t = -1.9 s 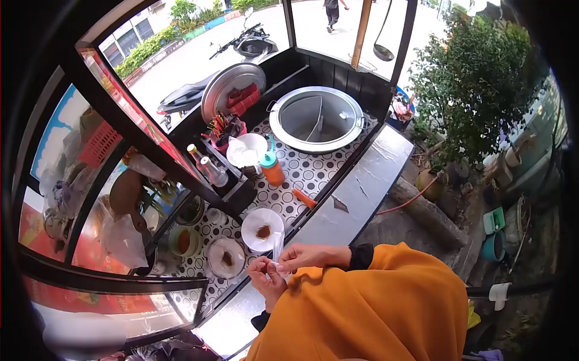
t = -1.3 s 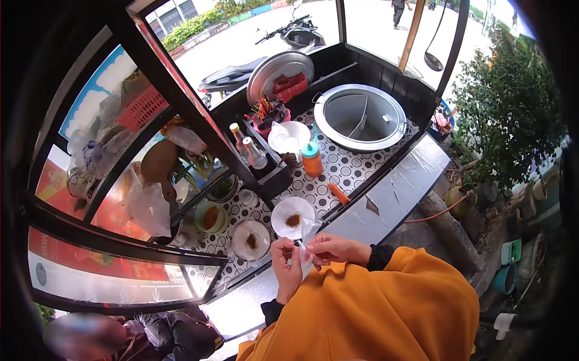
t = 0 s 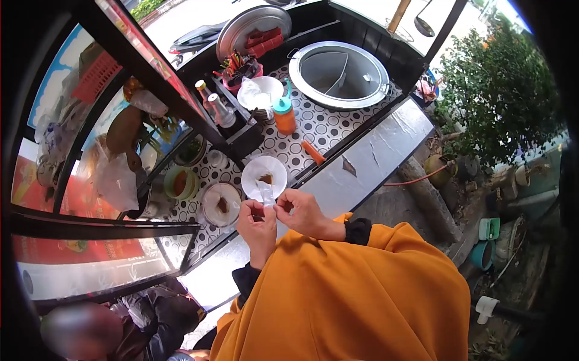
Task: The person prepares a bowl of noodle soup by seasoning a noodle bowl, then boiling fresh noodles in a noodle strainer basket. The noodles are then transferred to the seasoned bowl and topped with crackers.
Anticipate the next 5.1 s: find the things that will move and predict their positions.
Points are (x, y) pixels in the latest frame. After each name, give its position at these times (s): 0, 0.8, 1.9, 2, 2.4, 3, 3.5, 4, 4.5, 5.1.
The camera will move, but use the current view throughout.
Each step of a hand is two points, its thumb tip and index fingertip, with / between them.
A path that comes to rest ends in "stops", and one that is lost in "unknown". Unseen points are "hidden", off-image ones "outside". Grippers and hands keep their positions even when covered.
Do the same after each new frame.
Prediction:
small clear plastic bag: (267, 196) (234, 222) (124, 191) (114, 188) (111, 199) (99, 208) (100, 207) (104, 209) stops
white plastic bag of noodles: (116, 182) (116, 182) (104, 176) stops
left hand: (267, 206)/(261, 206) (256, 225)/(246, 221) (126, 185)/(113, 188) (116, 177)/(105, 186) (105, 190)/(104, 195) (91, 198)/(96, 198) (93, 197)/(97, 198) (96, 200)/(101, 201) stops
right hand: (275, 209)/(282, 206) (255, 215)/(252, 210) (111, 173)/(105, 165) (106, 170)/(102, 163) (108, 182)/(110, 178) (99, 165)/(101, 157) (108, 192)/(102, 187) (111, 195)/(111, 189) (116, 198)/(113, 191) (100, 167)/(105, 169)

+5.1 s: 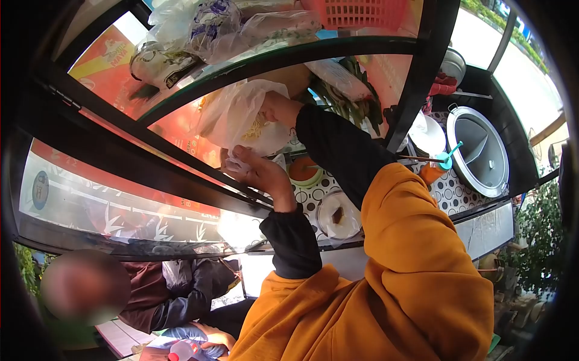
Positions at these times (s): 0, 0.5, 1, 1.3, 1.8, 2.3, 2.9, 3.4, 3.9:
small clear plastic bag: (235, 166) (234, 164) (309, 195) (432, 236) (473, 234) (479, 221) (475, 232) (408, 274) (408, 264)
white plastic bag of noodles: (242, 116) (240, 113) (262, 125) stops
bundle of yellow noodles: hidden (271, 117) (449, 193) (500, 204) (482, 176) (483, 169) hidden hidden hidden
left hand: (235, 148)/(227, 146) (232, 149)/(230, 145) (314, 182)/(314, 178) (445, 232)/(436, 225) (476, 228)/(473, 228) (483, 218)/(479, 217) (474, 229)/(473, 226) (404, 284)/(399, 270) (372, 273)/(376, 267)
right hand: (240, 103)/(244, 109) (272, 89)/(260, 91) (451, 160)/(434, 152) (509, 195)/(504, 189) (475, 175)/(476, 169) (491, 157)/(490, 154) (483, 232)/(481, 230) (424, 276)/(424, 266) (430, 267)/(430, 255)

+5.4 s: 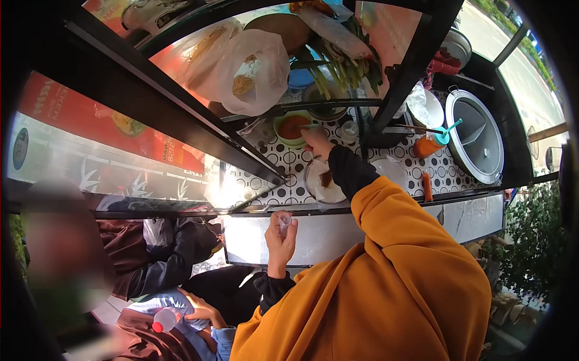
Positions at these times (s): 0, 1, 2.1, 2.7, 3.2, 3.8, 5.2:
small clear plastic bag: (284, 224) (285, 223) (419, 215) (420, 204) (416, 200) (416, 198) (410, 198)
green bowl of orange chili sauce: (292, 128) (294, 127) (419, 194) (429, 189) stops
metal fork: hidden (318, 120) (454, 197) (475, 187) (467, 194) (476, 186) (476, 186)
left hand: (295, 219)/(289, 217) (296, 220)/(290, 215) (427, 218)/(421, 209) (426, 209)/(421, 198) (422, 205)/(419, 193) (424, 202)/(418, 191) (419, 200)/(412, 191)
right hand: (301, 130)/(305, 130) (308, 130)/(308, 130) (429, 199)/(427, 202) (445, 187)/(444, 184) (441, 193)/(440, 191) (457, 165)/(464, 155) (448, 222)/(449, 212)

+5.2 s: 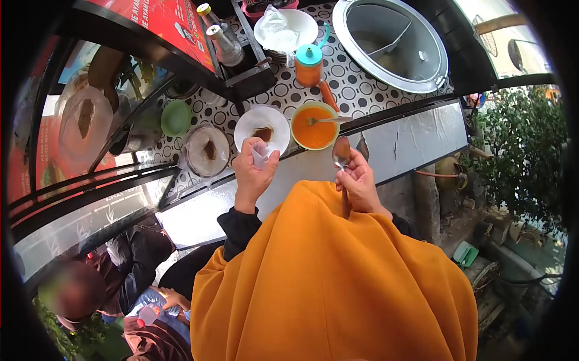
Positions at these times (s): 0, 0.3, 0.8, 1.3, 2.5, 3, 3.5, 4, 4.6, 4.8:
small clear plastic bag: (261, 154) (269, 155) (275, 168) (287, 168) (303, 149) (308, 150) (304, 152) (305, 123) (313, 118) (311, 112)
metal spoon: (343, 170) (336, 145) (325, 119) (331, 123) (331, 111) (334, 129) (332, 120) (345, 103) (345, 96) (340, 105)
left hand: (277, 152)/(263, 145) (288, 154)/(274, 147) (286, 166)/(276, 159) (299, 169)/(289, 161) (313, 142)/(311, 143) (317, 142)/(315, 144) (316, 146)/(310, 149) (312, 123)/(305, 119) (321, 116)/(313, 108) (319, 114)/(311, 106)
right hand: (341, 165)/(340, 151) (351, 164)/(344, 156) (339, 118)/(338, 115) (348, 121)/(346, 119) (346, 114)/(344, 110) (346, 123)/(344, 123) (358, 112)/(355, 113) (379, 86)/(374, 89) (366, 73)/(363, 76) (348, 84)/(351, 82)

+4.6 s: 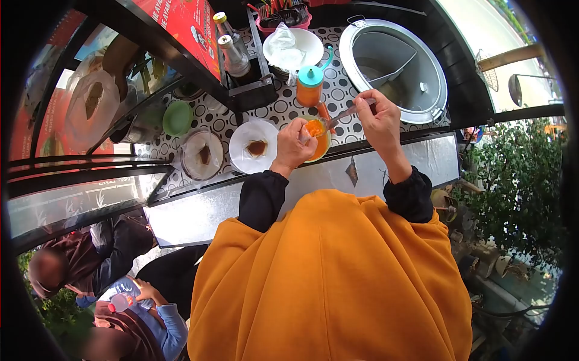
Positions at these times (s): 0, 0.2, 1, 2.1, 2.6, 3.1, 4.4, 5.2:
small clear plastic bag: (305, 136) (304, 130) (288, 147) (308, 174) (306, 175) (300, 146) (291, 142) (302, 169)
metal spoon: (337, 118) (328, 125) (347, 136) (322, 151) (320, 148) (344, 132) (367, 135) (327, 146)
left hand: (313, 135)/(306, 127) (311, 134)/(305, 124) (296, 143)/(290, 137) (314, 172)/(310, 165) (314, 170)/(306, 165) (310, 145)/(301, 136) (304, 135)/(290, 118) (311, 164)/(296, 149)
right hand: (359, 98)/(356, 100) (338, 106)/(340, 105) (363, 131)/(364, 129) (333, 149)/(333, 147) (343, 147)/(340, 148) (381, 122)/(377, 123) (399, 134)/(398, 134) (336, 135)/(337, 134)

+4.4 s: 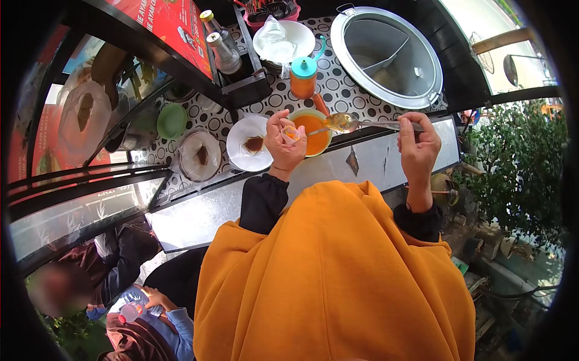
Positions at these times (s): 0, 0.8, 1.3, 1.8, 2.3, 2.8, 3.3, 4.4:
small clear plastic bag: (289, 135) (302, 162) (299, 161) (293, 147) (287, 142) (291, 124) (325, 141) (333, 205)
metal spoon: (366, 124) (325, 137) (320, 144) (337, 125) (338, 131) (321, 136) stops
left hand: (302, 128)/(287, 112) (311, 156)/(295, 142) (309, 155)/(291, 141) (305, 142)/(282, 124) (299, 136)/(272, 116) (311, 117)/(273, 86) (339, 154)/(267, 95) (208, 155)/(211, 118)
right hand: (399, 120)/(398, 121) (335, 126)/(335, 124) (344, 138)/(342, 140) (367, 118)/(363, 120) (366, 123)/(363, 124) (344, 143)/(349, 131) (337, 147)/(339, 145) (358, 204)/(361, 206)

